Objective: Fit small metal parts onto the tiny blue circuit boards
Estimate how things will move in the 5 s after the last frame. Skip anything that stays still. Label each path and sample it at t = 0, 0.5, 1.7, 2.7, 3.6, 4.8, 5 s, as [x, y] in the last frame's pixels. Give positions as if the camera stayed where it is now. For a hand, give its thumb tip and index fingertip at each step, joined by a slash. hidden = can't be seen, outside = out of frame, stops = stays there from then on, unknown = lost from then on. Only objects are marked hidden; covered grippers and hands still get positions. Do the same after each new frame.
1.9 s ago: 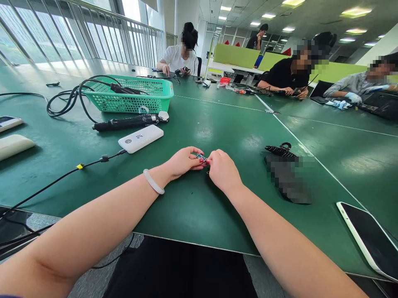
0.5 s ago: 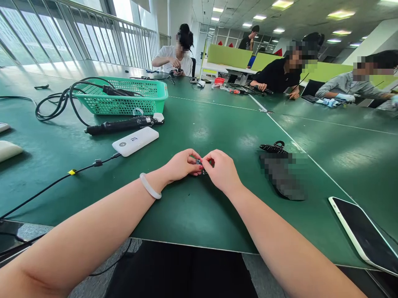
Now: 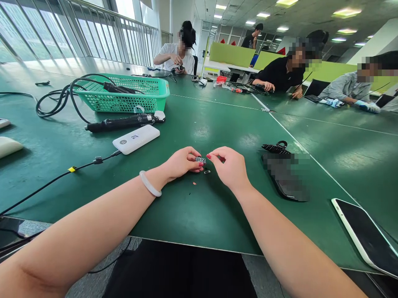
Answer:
right hand: [211, 154]/[208, 160] [196, 182]/[195, 186] [205, 160]/[201, 160] [207, 165]/[206, 170] [212, 157]/[208, 160] [212, 162]/[208, 167] [212, 163]/[207, 167]

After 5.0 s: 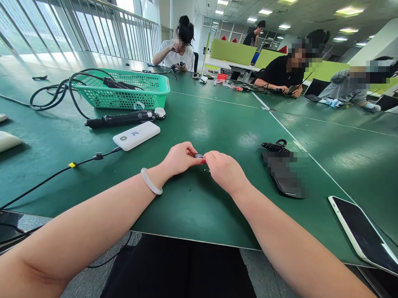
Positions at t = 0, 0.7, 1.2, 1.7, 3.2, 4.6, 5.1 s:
small silver metal clip: [206, 171] [206, 171] [207, 171] [206, 161] [201, 159] hidden hidden
left hand: [206, 163]/[195, 156] [206, 158]/[198, 153] [205, 157]/[197, 153] [205, 156]/[198, 153] [205, 167]/[200, 157] [206, 165]/[200, 156] [204, 160]/[204, 153]
right hand: [212, 160]/[207, 164] [211, 155]/[203, 150] [212, 168]/[205, 172] [213, 161]/[206, 164] [207, 157]/[205, 163] [210, 157]/[204, 156] [205, 158]/[204, 157]

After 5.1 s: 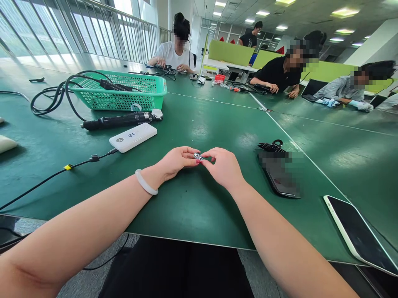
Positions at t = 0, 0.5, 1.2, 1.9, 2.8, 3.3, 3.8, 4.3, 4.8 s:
tiny blue circuit board: [197, 156] [188, 160] [128, 160] hidden hidden hidden hidden hidden hidden
left hand: [200, 162]/[200, 154] [186, 158]/[189, 156] [135, 161]/[134, 158] [137, 161]/[136, 158] [197, 156]/[201, 155] [200, 147]/[204, 147] [196, 155]/[201, 150] [199, 156]/[200, 151] [207, 165]/[207, 152]
right hand: [202, 159]/[201, 158] [193, 164]/[193, 160] [202, 160]/[202, 156] [205, 159]/[203, 156] [207, 160]/[204, 157] [201, 169]/[198, 165] [198, 170]/[196, 169] [201, 165]/[197, 167] [205, 154]/[202, 155]

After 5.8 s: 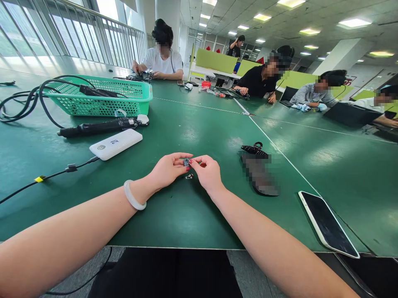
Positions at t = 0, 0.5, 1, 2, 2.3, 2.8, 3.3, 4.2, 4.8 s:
left hand: [191, 169]/[193, 158] [190, 167]/[191, 153] [186, 163]/[188, 153] [184, 168]/[185, 159] [185, 169]/[185, 160] [189, 173]/[187, 166] stops
right hand: [191, 160]/[190, 163] [191, 160]/[191, 163] [191, 163]/[192, 163] [194, 174]/[192, 180] [197, 172]/[194, 177] [197, 165]/[193, 170] [194, 161]/[191, 165] [198, 175]/[196, 175] [197, 175]/[196, 177]

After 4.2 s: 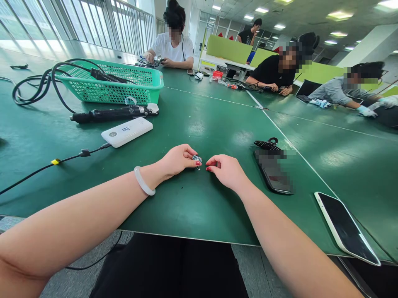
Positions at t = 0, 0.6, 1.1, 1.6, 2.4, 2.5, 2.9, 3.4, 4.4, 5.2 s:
left hand: [201, 164]/[197, 156] [201, 163]/[197, 156] [203, 165]/[202, 160] [204, 167]/[205, 164] [196, 160]/[198, 151] [196, 161]/[197, 150] [197, 160]/[197, 152] [199, 164]/[198, 157] stops
right hand: [209, 167]/[207, 167] [207, 167]/[206, 169] [210, 157]/[204, 164] [206, 159]/[201, 165] [203, 167]/[201, 168] [202, 166]/[200, 168] [198, 165]/[197, 169] [202, 159]/[201, 162] [204, 159]/[203, 163] [203, 167]/[201, 168]

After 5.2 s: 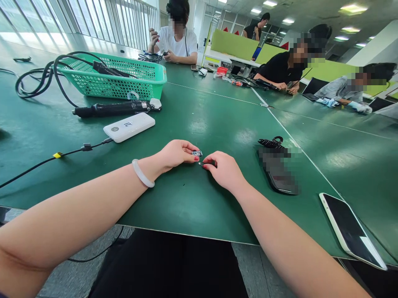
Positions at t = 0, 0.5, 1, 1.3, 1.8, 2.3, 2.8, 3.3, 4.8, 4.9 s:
tiny blue circuit board: [197, 153] [199, 158] [199, 159] [199, 158] [198, 155] [198, 155] [197, 153] [129, 147] hidden hidden
left hand: [200, 161]/[200, 153] [200, 166]/[202, 156] [200, 167]/[202, 159] [199, 167]/[202, 158] [199, 162]/[203, 153] [200, 162]/[203, 152] [202, 153]/[205, 152] [130, 150]/[129, 145] [196, 144]/[199, 146] [195, 144]/[198, 144]
right hand: [205, 164]/[204, 165] [212, 155]/[209, 160] [206, 158]/[204, 162] [208, 156]/[204, 159] [204, 159]/[202, 156] [203, 158]/[201, 156] [199, 158]/[199, 158] [210, 156]/[210, 153] [206, 164]/[199, 162] [206, 164]/[201, 162]

